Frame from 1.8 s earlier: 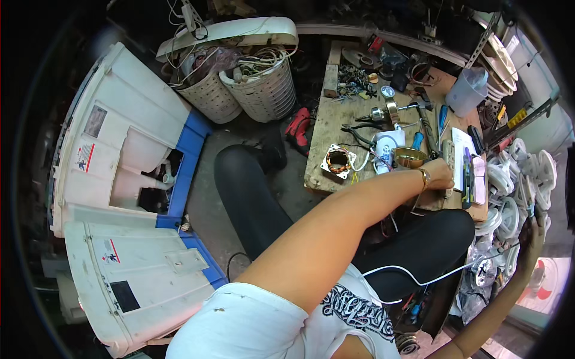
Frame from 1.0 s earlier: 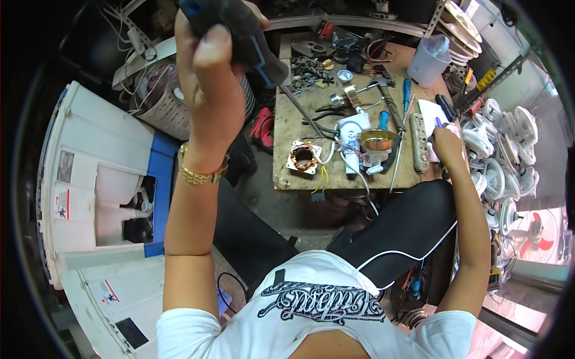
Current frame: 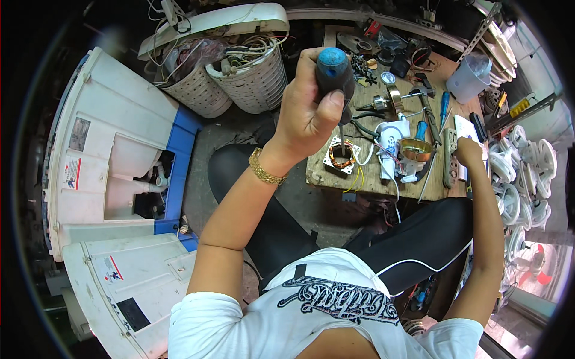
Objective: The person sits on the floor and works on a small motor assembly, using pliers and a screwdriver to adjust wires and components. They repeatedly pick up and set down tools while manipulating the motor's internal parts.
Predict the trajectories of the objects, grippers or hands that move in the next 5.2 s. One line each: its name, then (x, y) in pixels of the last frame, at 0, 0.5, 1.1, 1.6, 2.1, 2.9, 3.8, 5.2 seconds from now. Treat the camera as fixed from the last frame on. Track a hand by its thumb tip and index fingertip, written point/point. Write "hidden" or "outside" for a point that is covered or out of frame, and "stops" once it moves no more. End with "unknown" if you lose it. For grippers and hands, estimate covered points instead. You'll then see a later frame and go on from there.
black screwdriver with blue cap: (336, 88) (342, 92) (350, 79) (461, 95) (427, 95) stops
left hand: (344, 94)/(337, 59) (352, 106)/(342, 74) (357, 93)/(351, 58) (488, 62)/(479, 58) (325, 101)/(337, 92) (337, 135)/(341, 133) (332, 141)/(335, 141) (339, 145)/(338, 142)
right hand: (460, 151)/(460, 149) (457, 153)/(457, 151) (473, 156)/(483, 161) (441, 195)/(453, 149) (443, 123)/(446, 109) (356, 154)/(360, 145) stops

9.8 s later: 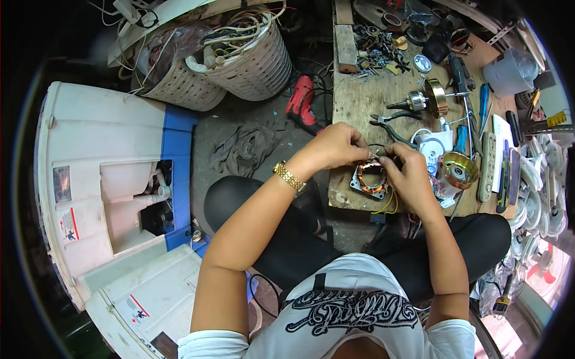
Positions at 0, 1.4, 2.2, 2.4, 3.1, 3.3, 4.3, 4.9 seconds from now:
left hand: (366, 155)/(361, 155) (359, 163)/(357, 158) (361, 171)/(359, 159) (362, 170)/(360, 160) (363, 170)/(358, 160) (362, 170)/(357, 162) (362, 171)/(357, 166) (362, 169)/(359, 162)
right hand: (382, 159)/(386, 155) (375, 170)/(378, 161) (375, 168)/(377, 158) (375, 168)/(376, 160) (377, 165)/(381, 156) (376, 165)/(380, 156) (378, 162)/(374, 156) (390, 156)/(389, 147)

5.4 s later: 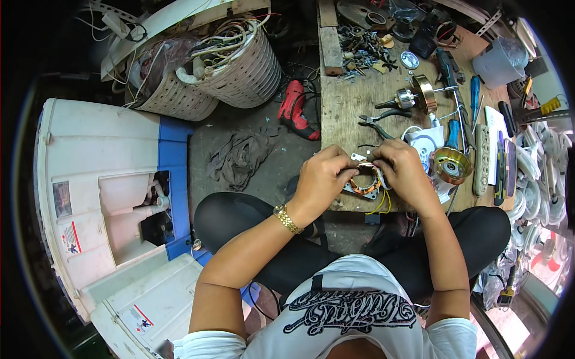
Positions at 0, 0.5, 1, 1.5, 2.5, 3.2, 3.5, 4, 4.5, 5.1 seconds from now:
right hand: (377, 163)/(375, 155) (372, 167)/(369, 160) (379, 161)/(381, 155) (379, 162)/(382, 156) (380, 171)/(383, 162) (377, 174)/(379, 163) (373, 176)/(375, 161) (373, 175)/(372, 162) (371, 176)/(374, 163) (371, 170)/(373, 163)

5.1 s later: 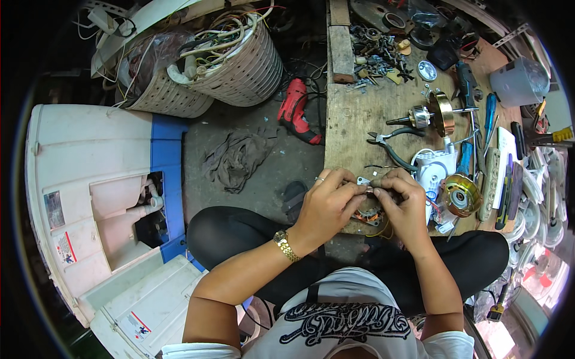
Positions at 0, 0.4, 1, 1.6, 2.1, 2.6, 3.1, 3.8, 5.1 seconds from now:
motor stator with copper windings: (368, 206) (370, 205) (368, 203) (369, 201) (368, 199) (365, 198) (366, 197) (368, 191) (368, 190)
left hand: (361, 197)/(360, 189) (360, 196)/(360, 188) (359, 192)/(361, 186) (359, 190)/(358, 186) (360, 188)/(358, 183) (360, 188)/(358, 180) (361, 186)/(357, 181) (362, 176)/(359, 171) (364, 175)/(362, 168)
right hand: (376, 192)/(378, 185) (378, 189)/(385, 181) (381, 181)/(387, 175) (378, 180)/(387, 176) (374, 179)/(380, 171) (373, 183)/(376, 176) (374, 179)/(377, 172) (375, 175)/(375, 167) (389, 168)/(394, 162)

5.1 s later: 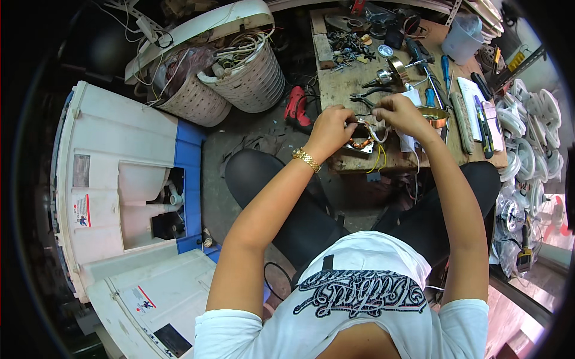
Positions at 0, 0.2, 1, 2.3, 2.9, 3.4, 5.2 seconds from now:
dark-handled cutting pliers: (368, 98) (368, 98) (368, 98) (366, 101) (392, 91) (388, 138) (386, 133)
right hand: (371, 116)/(375, 115) (371, 128)/(376, 124) (384, 119)/(385, 112) (369, 110)/(366, 93) (393, 105)/(391, 90) (392, 145)/(398, 141) (393, 138)/(396, 131)

